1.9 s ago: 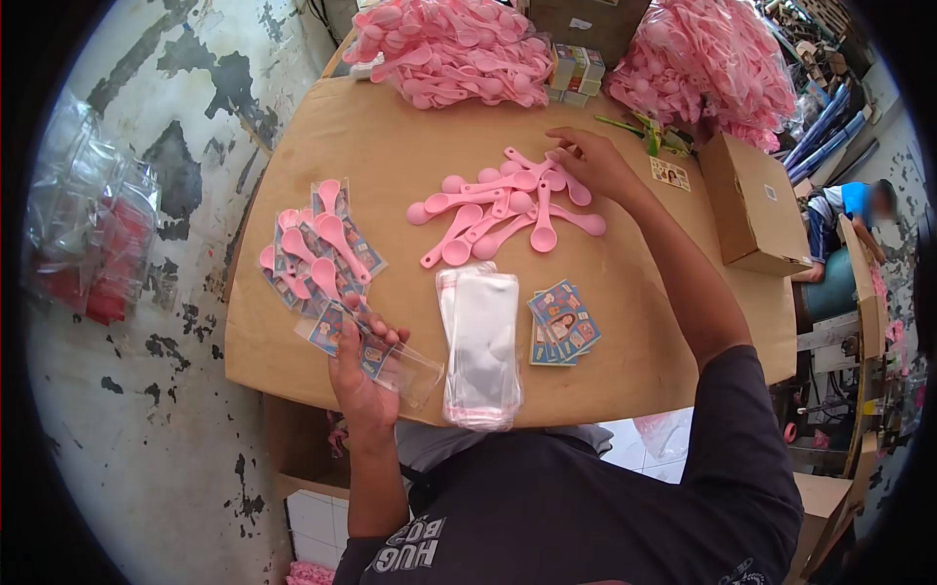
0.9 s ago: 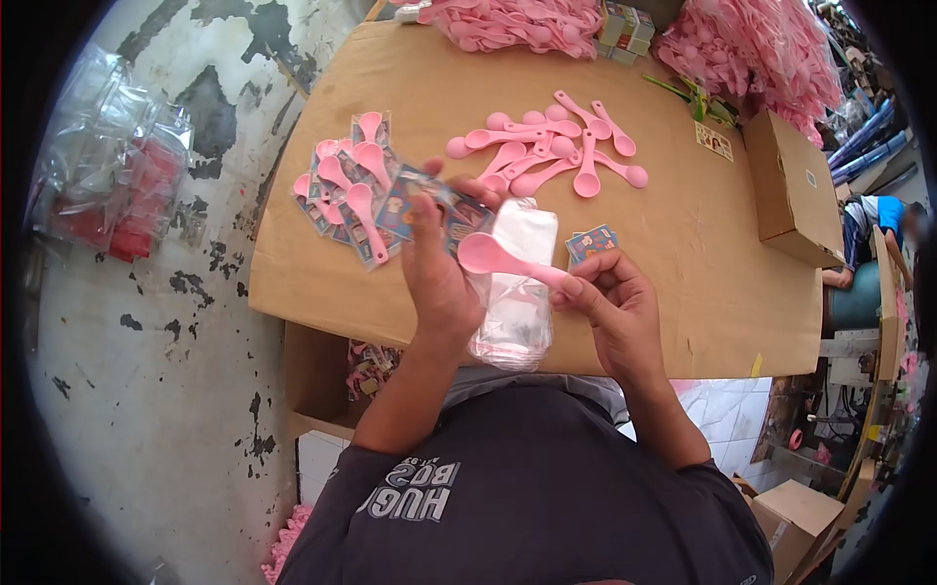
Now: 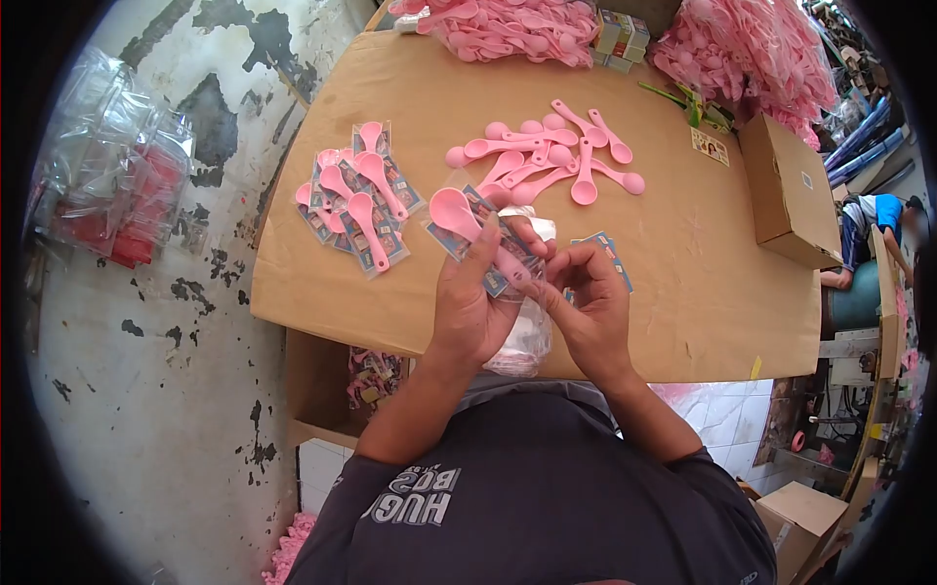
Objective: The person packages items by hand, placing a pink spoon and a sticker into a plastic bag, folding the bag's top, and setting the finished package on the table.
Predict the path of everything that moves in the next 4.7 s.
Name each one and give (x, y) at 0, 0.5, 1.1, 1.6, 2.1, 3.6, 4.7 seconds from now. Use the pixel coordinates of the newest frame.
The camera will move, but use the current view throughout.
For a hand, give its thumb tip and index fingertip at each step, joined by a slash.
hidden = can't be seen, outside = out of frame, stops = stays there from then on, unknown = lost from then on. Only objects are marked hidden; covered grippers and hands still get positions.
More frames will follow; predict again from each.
clear plastic bag with blue sticker inside: (480, 243) (463, 242) (570, 246) (536, 285) (539, 298) (549, 300) (446, 221)
pink plastic spoon: (477, 234) (460, 232) (576, 234) (539, 263) (544, 284) (540, 275) (446, 216)
left hand: (481, 221)/(503, 189) (461, 212)/(481, 191) (497, 221)/(529, 197) (544, 270)/(541, 218) (541, 300)/(540, 224) (507, 277)/(512, 266) (445, 237)/(441, 202)
right hand: (532, 287)/(547, 260) (570, 303)/(570, 282) (579, 267)/(582, 236) (583, 241)/(600, 212) (571, 234)/(568, 213) (592, 268)/(576, 271) (575, 274)/(594, 235)

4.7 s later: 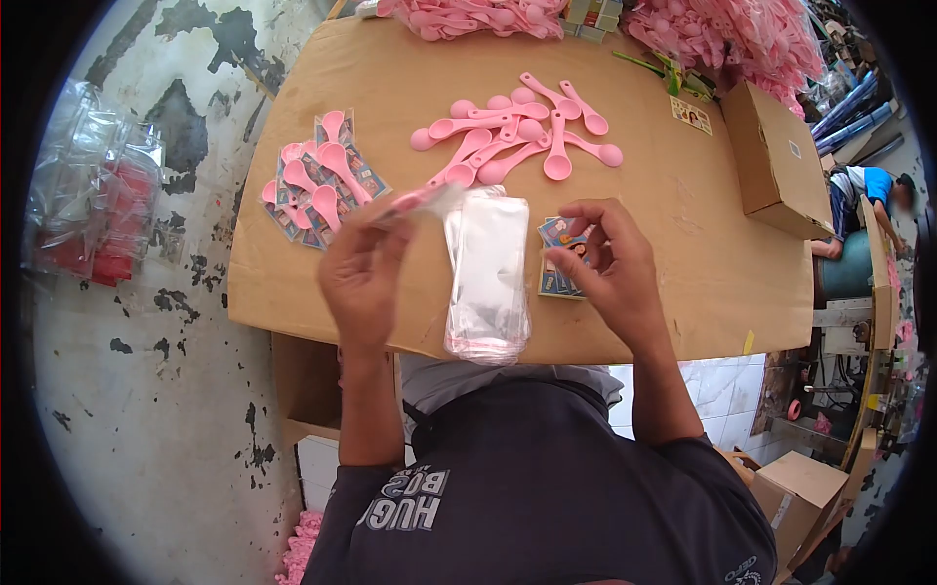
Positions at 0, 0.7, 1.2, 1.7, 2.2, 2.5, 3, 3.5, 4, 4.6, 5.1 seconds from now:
clear plastic bag with blue sticker inside: (410, 208) (388, 227) stops
pink plastic spoon: (410, 202) (388, 225) stops
clear plastic bag: hidden (483, 274) (412, 252) (435, 256) (420, 252) (427, 260) (428, 256) (456, 261) (506, 267) (495, 290) (501, 294)
blue illustrated sticker card: (568, 243) (577, 233) (626, 218) (680, 205) (664, 220) (674, 210) (596, 257) (518, 273) (495, 262) (458, 286) (447, 290)
left hand: (406, 225)/(399, 189) (470, 277)/(442, 280) (422, 250)/(421, 249) (459, 253)/(455, 234) (437, 245)/(431, 228) (440, 262)/(441, 248) (431, 246)/(441, 224) (466, 245)/(473, 215) (502, 255)/(514, 228) (439, 246)/(411, 179) (481, 255)/(487, 192)
right hand: (550, 255)/(568, 212) (583, 237)/(600, 237) (641, 211)/(641, 203) (683, 205)/(687, 206) (691, 205)/(688, 189) (685, 202)/(687, 185) (624, 235)/(614, 231) (542, 274)/(533, 262) (544, 266)/(548, 259) (507, 281)/(498, 274) (491, 275)/(516, 263)

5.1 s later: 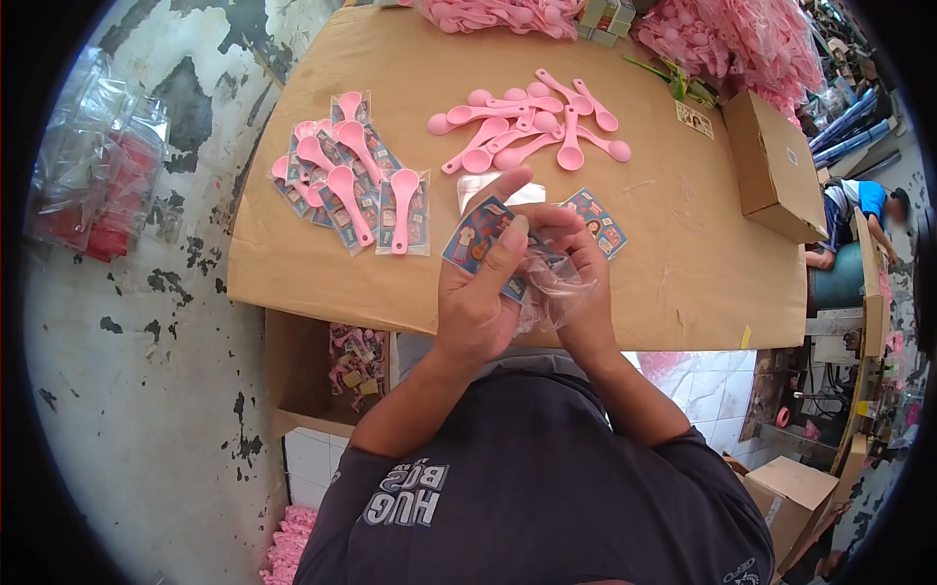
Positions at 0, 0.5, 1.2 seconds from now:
clear plastic bag: (524, 268) (486, 247) (449, 276)
blue illustrated sticker card: (489, 247) (464, 231) (435, 267)
left hand: (514, 223)/(517, 167) (485, 216)/(501, 179) (437, 245)/(461, 223)
right hand: (514, 249)/(537, 240) (520, 262)/(551, 226) (581, 77)/(582, 59)

